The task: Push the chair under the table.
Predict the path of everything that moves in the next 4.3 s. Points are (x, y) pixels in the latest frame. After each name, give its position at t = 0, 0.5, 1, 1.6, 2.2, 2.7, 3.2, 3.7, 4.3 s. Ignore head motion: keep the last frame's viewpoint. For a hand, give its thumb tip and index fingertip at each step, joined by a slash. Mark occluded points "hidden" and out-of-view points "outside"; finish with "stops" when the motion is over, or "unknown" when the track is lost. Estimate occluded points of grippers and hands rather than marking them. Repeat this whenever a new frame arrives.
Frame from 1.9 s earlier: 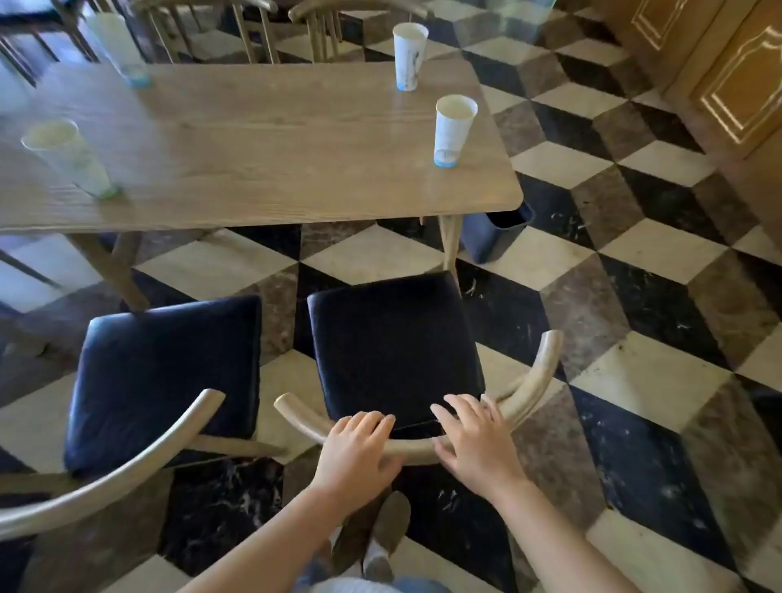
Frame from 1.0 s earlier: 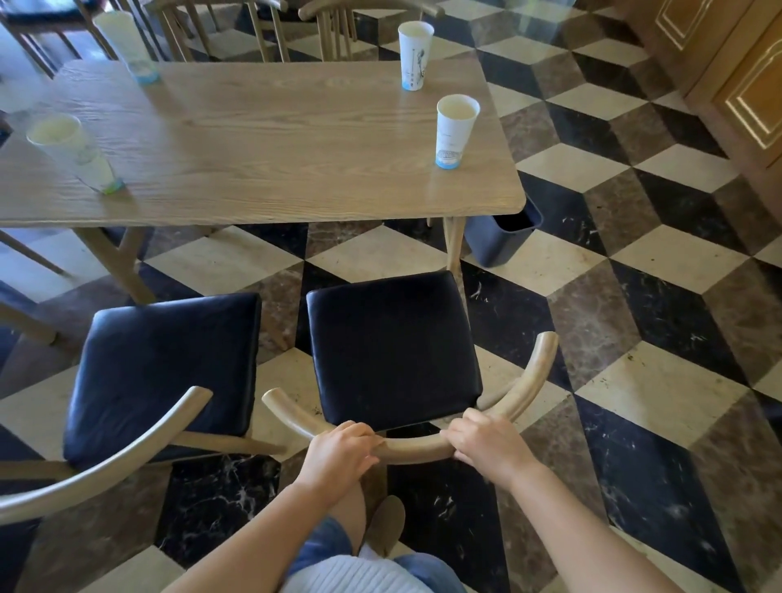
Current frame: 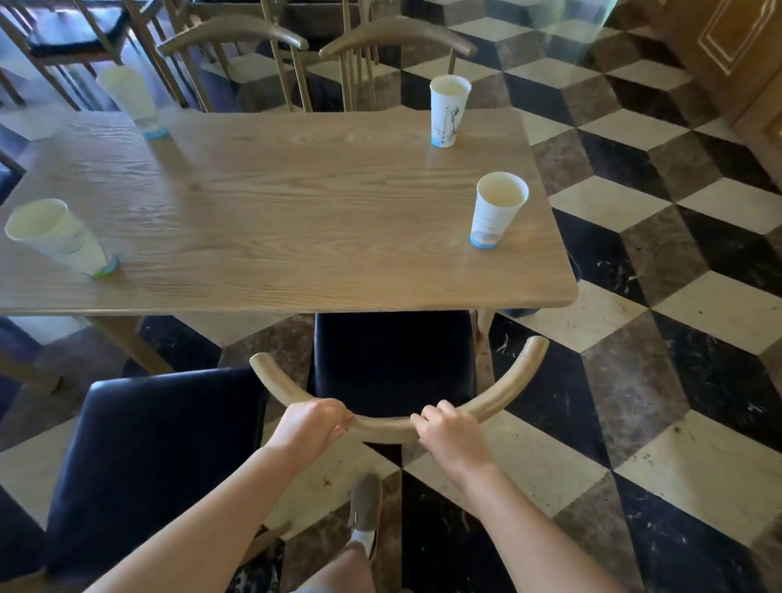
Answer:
wooden chair with black seat: (395, 364) (396, 368) (395, 351) (405, 348) stops
wooden chair with black seat: (153, 465) (153, 465) (153, 465) (153, 465) (169, 459) (178, 459) (177, 468) (184, 436) (198, 396)
left hand: (347, 422)/(356, 407) (339, 429)/(350, 408) (343, 446)/(350, 401) outside outside outside outside outside outside
right hand: (432, 435)/(423, 426) (436, 440)/(425, 417) (406, 450)/(408, 417) outside outside outside outside outside (67, 559)/(67, 534)

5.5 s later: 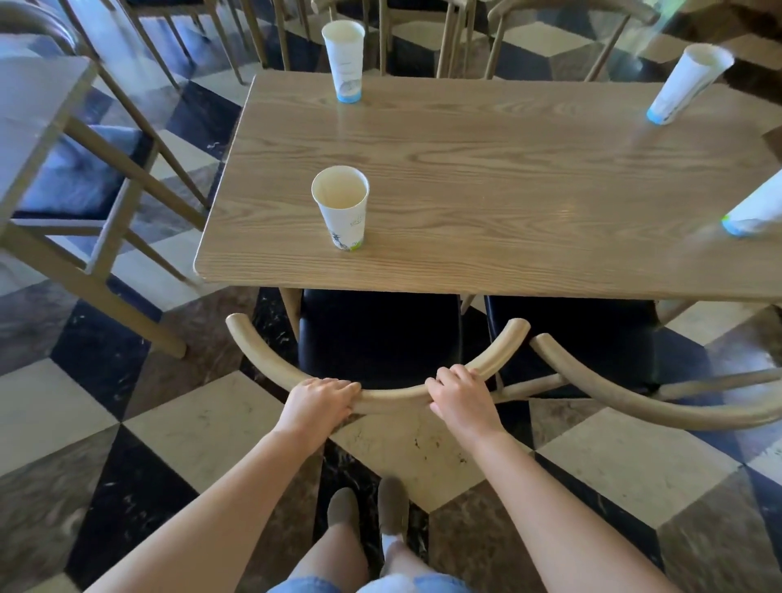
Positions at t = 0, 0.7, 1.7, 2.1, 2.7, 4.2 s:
wooden chair with black seat: (380, 346) (405, 49) stops
left hand: (355, 402)/(362, 384) (300, 412)/(291, 400) (27, 266)/(28, 250) (34, 148)/(35, 131) (128, 36)/(135, 28) outside
right hand: (436, 406)/(436, 390) (333, 380)/(344, 358) (74, 255)/(99, 247) (68, 142)/(89, 136) (160, 52)/(175, 50) outside

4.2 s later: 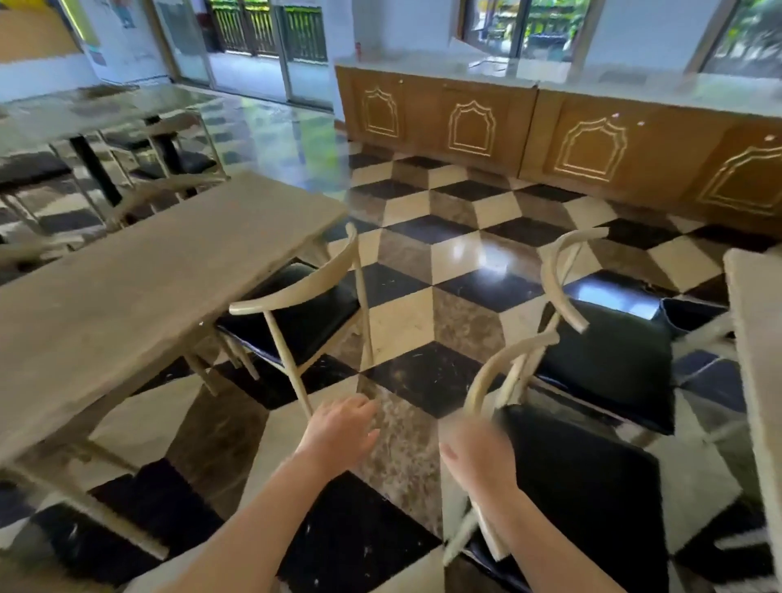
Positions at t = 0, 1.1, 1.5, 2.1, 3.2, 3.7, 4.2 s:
wooden chair with black seat: (574, 501) (574, 501) (546, 477) (559, 484) (646, 549) (656, 560) (683, 562)
left hand: (379, 425)/(380, 404) (493, 351)/(511, 353) (477, 365)/(497, 373) (497, 375)/(504, 382) (604, 421)/(620, 428) (626, 430)/(643, 437) (647, 409)/(666, 412)
right hand: (441, 453)/(454, 446) (497, 366)/(516, 382) (449, 400)/(469, 406) (445, 423)/(463, 413) (619, 505)/(624, 499) (642, 516)/(643, 514) (648, 430)/(666, 444)

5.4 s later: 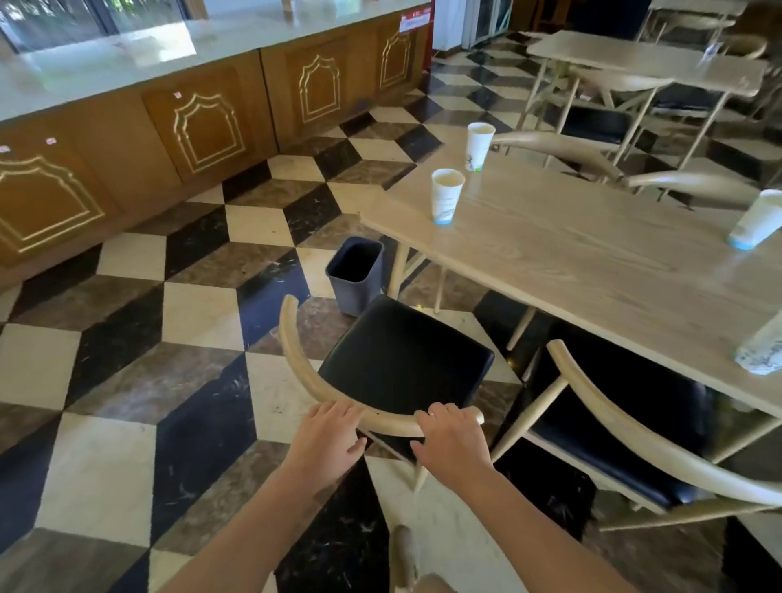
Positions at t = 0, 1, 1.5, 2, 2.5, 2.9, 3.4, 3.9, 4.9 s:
wooden chair with black seat: (401, 369) (397, 375) (401, 370) (429, 343) (441, 333) (441, 332) (444, 328) stops
left hand: (364, 438)/(365, 407) (308, 378)/(321, 362) (322, 363)/(334, 350) (366, 325)/(376, 313) (393, 305)/(400, 292) (388, 305)/(398, 291) (401, 302)/(411, 282) (437, 308)/(434, 297) outside/(778, 548)
right hand: (408, 433)/(416, 411) (369, 414)/(380, 405) (380, 423)/(390, 406) (421, 381)/(431, 363) (460, 333)/(464, 326) (464, 329)/(469, 323) (457, 331)/(468, 314) (475, 339)/(491, 335) outside

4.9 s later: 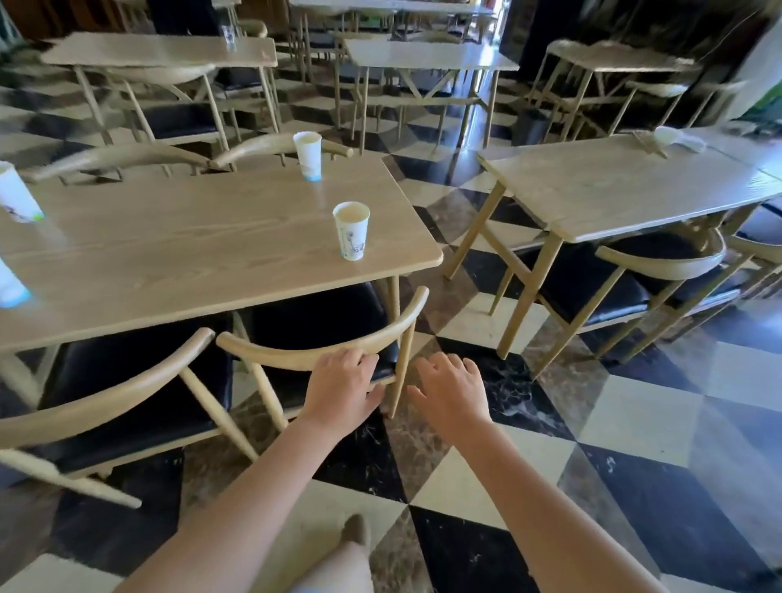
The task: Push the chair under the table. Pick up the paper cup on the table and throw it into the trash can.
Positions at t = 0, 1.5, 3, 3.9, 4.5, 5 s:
white paper cup: (309, 155) (309, 155) (308, 152) (352, 127) (345, 97) (315, 91)
white paper cup: (352, 230) (352, 230) (350, 230) (343, 142) (339, 106) (307, 95)
left hand: (383, 387)/(369, 372) (450, 188)/(434, 179) (368, 204)/(357, 206) (359, 134)/(360, 133) (355, 103)/(351, 95) (317, 87)/(316, 83)
right hand: (408, 383)/(418, 365) (455, 185)/(445, 173) (336, 144)/(329, 138) (369, 118)/(372, 112) (363, 92)/(360, 84) (329, 83)/(325, 75)

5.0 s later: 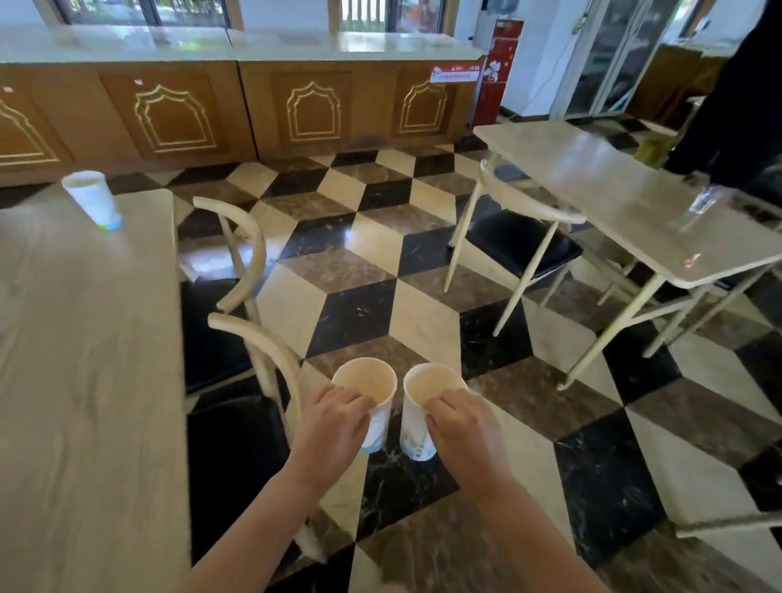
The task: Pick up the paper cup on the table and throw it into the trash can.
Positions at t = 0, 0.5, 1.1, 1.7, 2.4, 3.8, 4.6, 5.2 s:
white paper cup: (426, 410) (497, 274) (471, 194) (358, 131) (262, 101) (74, 171) hidden hidden
white paper cup: (368, 401) (461, 267) (447, 201) (337, 139) (248, 120) (80, 194) hidden hidden
left hand: (362, 420)/(369, 415) (447, 307)/(449, 300) (435, 245)/(438, 233) (334, 173)/(333, 162) (251, 141)/(248, 136) (95, 212)/(92, 215) (70, 191)/(66, 194) (55, 147)/(36, 147)
right hand: (430, 446)/(433, 428) (488, 315)/(490, 306) (470, 238)/(464, 223) (363, 167)/(358, 157) (262, 120)/(262, 122) (106, 197)/(101, 195) (75, 191)/(67, 193) (9, 144)/outside

